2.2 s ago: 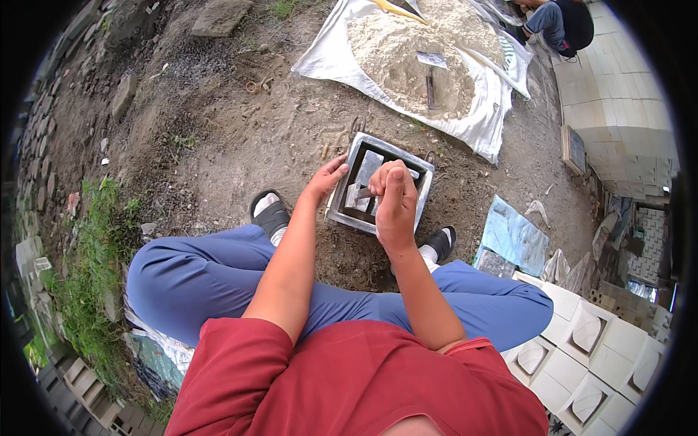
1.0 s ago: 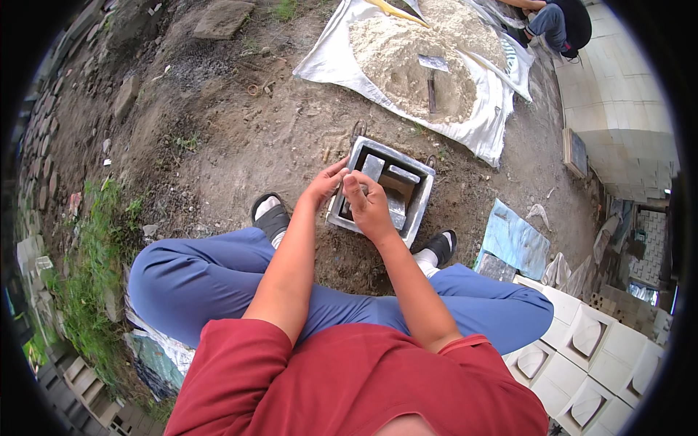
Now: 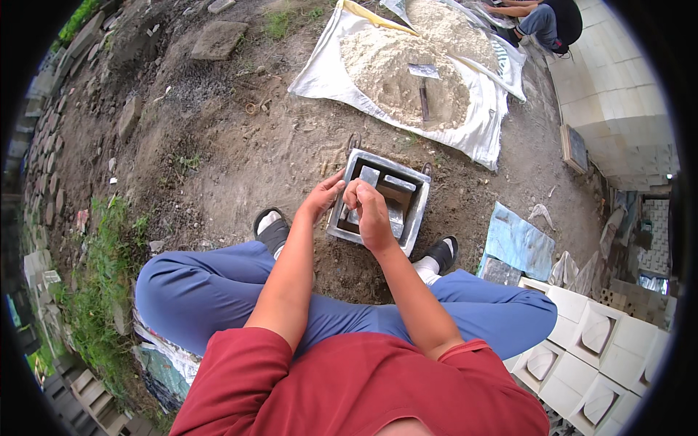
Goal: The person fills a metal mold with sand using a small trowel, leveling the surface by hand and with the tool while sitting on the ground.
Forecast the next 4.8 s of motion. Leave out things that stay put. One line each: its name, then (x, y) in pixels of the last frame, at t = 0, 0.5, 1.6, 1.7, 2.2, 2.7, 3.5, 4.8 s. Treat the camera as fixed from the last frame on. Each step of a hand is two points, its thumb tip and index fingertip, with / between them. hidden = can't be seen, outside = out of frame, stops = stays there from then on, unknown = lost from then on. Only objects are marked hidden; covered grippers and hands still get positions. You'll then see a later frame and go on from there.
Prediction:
metal hand tamper with rod handle: (351, 204) (350, 204) (355, 184) (360, 186) (360, 181) (362, 167) stops
left hand: (345, 183)/(344, 168) (345, 181)/(347, 170) (346, 183)/(346, 172) (347, 181)/(347, 170) (344, 181)/(344, 169) (344, 182)/(343, 169) (344, 181)/(343, 169) (330, 190)/(324, 192)
right hand: (362, 186)/(355, 204) (359, 182)/(353, 202) (370, 160)/(362, 181) (372, 161)/(367, 181) (372, 151)/(366, 172) (378, 139)/(370, 159) (362, 138)/(359, 157) (366, 146)/(365, 167)

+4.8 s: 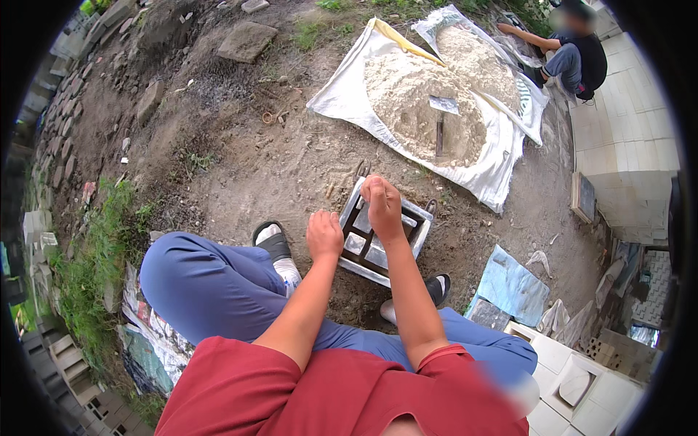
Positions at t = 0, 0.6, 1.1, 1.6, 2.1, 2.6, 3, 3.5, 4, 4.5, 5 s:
metal hand tamper with rod handle: (365, 196) (370, 211) (376, 201) (415, 227) (367, 234) (365, 233) (365, 236) (368, 238) (372, 236) (374, 235) (418, 237)
left hand: (336, 213)/(330, 213) (339, 216)/(334, 217) (338, 216)/(336, 218) (330, 216)/(330, 221) (334, 216)/(336, 230) (333, 216)/(337, 231) (334, 216)/(337, 232) (334, 215)/(336, 231) (334, 215)/(336, 230) (332, 214)/(335, 229) (331, 212)/(331, 225)
right hand: (377, 181)/(373, 200) (369, 193)/(367, 210) (408, 185)/(392, 208) (439, 211)/(421, 239) (382, 227)/(386, 246) (369, 214)/(373, 236) (372, 225)/(377, 242) (373, 227)/(379, 245) (379, 231)/(386, 250) (386, 228)/(391, 247) (447, 222)/(432, 237)

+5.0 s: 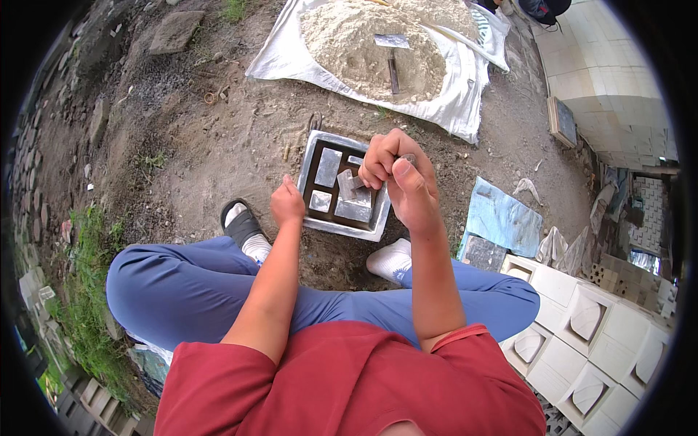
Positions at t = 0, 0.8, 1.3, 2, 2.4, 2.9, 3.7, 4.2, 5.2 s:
metal hand tamper with rod handle: (365, 179) (336, 198) (336, 207) (342, 195) (337, 184) (346, 169) (345, 164) (351, 158) (361, 167)
left hand: (288, 176)/(292, 189) (285, 173)/(290, 187) (288, 173)/(293, 185) (291, 172)/(295, 186) (314, 175)/(296, 176) (320, 178)/(297, 183) stops
right hand: (394, 154)/(384, 175) (334, 182)/(334, 189) (339, 192)/(336, 202) (340, 178)/(339, 189) (344, 161)/(341, 175) (351, 147)/(348, 160) (358, 142)/(353, 162) (362, 136)/(355, 155) (378, 148)/(383, 172)

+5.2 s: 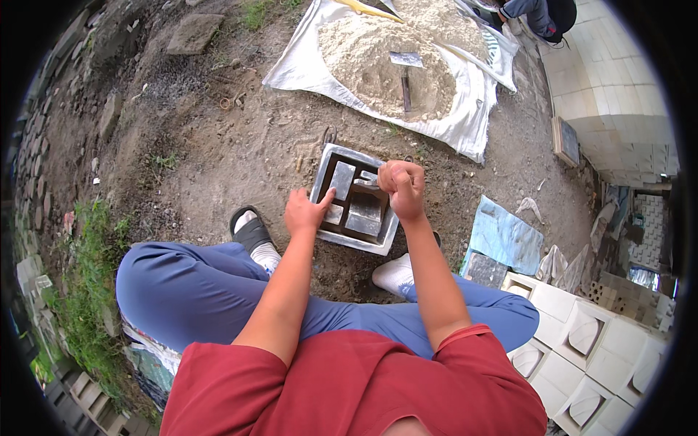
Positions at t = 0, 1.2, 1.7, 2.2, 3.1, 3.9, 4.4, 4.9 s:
metal hand tamper with rod handle: (375, 182) (370, 182) (371, 180) (373, 182) (375, 184) (382, 188) (387, 187) (388, 188)
right hand: (393, 165)/(396, 188) (376, 171)/(380, 191) (384, 169)/(384, 190) (386, 169)/(387, 189) (387, 173)/(388, 193) (395, 175)/(394, 195) (398, 179)/(397, 197) (403, 180)/(401, 197)

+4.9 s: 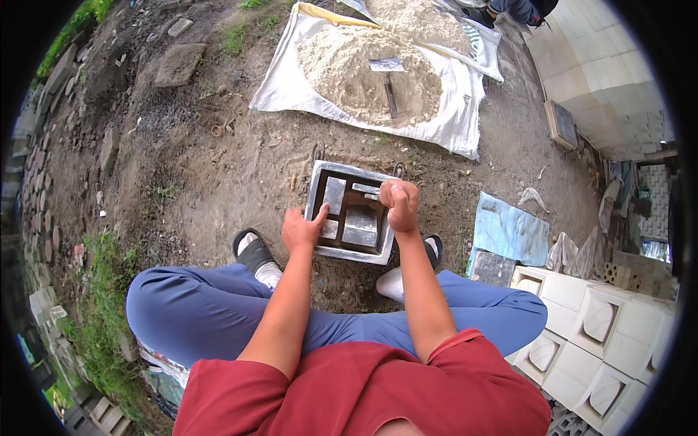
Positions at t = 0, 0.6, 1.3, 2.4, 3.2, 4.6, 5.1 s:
metal hand tamper with rod handle: (378, 197) (364, 193) (370, 194) (381, 199) (374, 201) (393, 166) (365, 162)
right hand: (392, 188)/(393, 205) (375, 186)/(377, 202) (378, 182)/(382, 201) (393, 183)/(396, 203) (384, 188)/(387, 206) (383, 141)/(385, 169) (353, 145)/(354, 161)

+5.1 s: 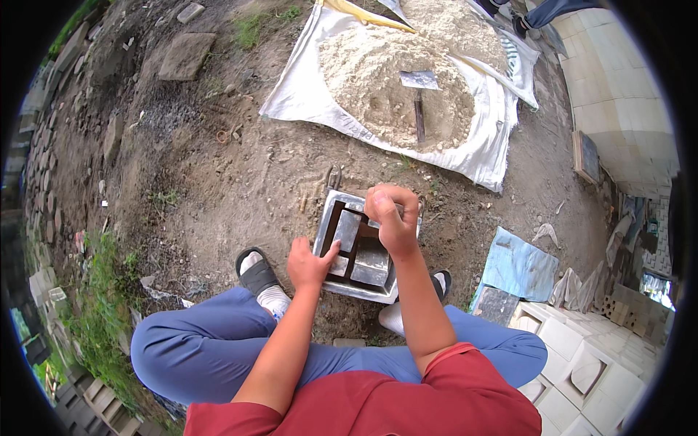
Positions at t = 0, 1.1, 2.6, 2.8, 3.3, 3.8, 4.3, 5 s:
metal hand tamper with rod handle: (387, 216) (377, 216) (410, 228) (429, 239) (392, 239) (376, 223) (376, 232) (380, 246)
right hand: (375, 195)/(374, 211) (367, 195)/(370, 216) (391, 211)/(393, 218) (408, 229)/(406, 238) (417, 210)/(401, 223) (370, 197)/(370, 213) (373, 210)/(376, 229) (377, 225)/(376, 243)

